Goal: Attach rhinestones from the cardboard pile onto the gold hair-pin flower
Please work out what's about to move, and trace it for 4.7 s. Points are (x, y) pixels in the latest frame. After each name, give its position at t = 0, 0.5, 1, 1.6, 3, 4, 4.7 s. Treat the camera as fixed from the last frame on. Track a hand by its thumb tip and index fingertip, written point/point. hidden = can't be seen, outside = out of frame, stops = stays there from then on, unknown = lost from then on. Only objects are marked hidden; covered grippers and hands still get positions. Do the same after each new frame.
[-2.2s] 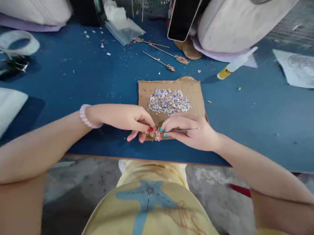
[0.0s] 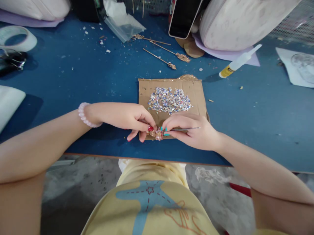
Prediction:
gold hairpin with pink flower: (155, 134) (159, 124) (159, 96) (156, 85) (143, 64) (149, 73) (153, 79)
metal tweezers: (181, 129) (197, 118) (203, 107) (200, 106) (193, 106) (197, 94) (193, 101)
left hand: (149, 132)/(154, 141) (154, 124)/(163, 128) (157, 99)/(159, 103) (155, 88)/(158, 91) (142, 70)/(145, 67) (156, 72)/(149, 81) (154, 83)/(153, 88)
right hand: (165, 129)/(166, 134) (174, 120)/(176, 124) (179, 109)/(182, 108) (179, 110)/(182, 110) (178, 108)/(177, 110) (185, 99)/(183, 99) (183, 107)/(181, 108)

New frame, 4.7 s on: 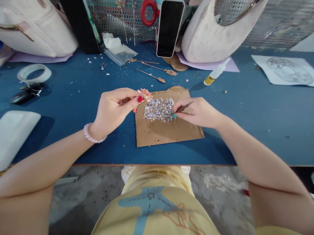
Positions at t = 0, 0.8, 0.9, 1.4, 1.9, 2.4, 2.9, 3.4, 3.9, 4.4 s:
gold hairpin with pink flower: (144, 95) (152, 110) (152, 110) (151, 106) (151, 108) (152, 116) stops
metal tweezers: (183, 108) (180, 111) (179, 111) (184, 101) (182, 99) (180, 101) (179, 103) stops
left hand: (146, 97)/(145, 101) (149, 111)/(151, 112) (149, 111)/(151, 111) (146, 108)/(149, 109) (146, 110)/(149, 109) (149, 116)/(150, 117) (150, 116)/(151, 119) stops
right hand: (175, 114)/(174, 115) (171, 116)/(169, 118) (170, 115)/(168, 116) (173, 108)/(170, 108) (175, 104)/(175, 102) (175, 105)/(174, 104) (173, 108)/(172, 107) (175, 107)/(174, 107) (175, 108)/(174, 107) (175, 110)/(173, 109)

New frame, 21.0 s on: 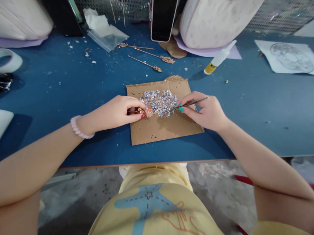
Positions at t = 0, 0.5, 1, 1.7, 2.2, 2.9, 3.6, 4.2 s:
gold hairpin with pink flower: (146, 112) (146, 112) (147, 113) (147, 113) (154, 128) stops
metal tweezers: (190, 104) (189, 105) (190, 104) (192, 104) (195, 110) (188, 123) (183, 128) (183, 130)
left hand: (144, 115)/(146, 115) (143, 114)/(146, 115) (144, 115)/(146, 115) (143, 115)/(146, 116) (155, 135)/(153, 143) (153, 133)/(157, 139) stops
right hand: (181, 108)/(177, 107) (181, 108)/(177, 109) (181, 108)/(177, 109) (182, 108)/(178, 109) (178, 116)/(179, 117) (173, 123)/(170, 127) (171, 125)/(167, 131) (171, 127)/(168, 133)

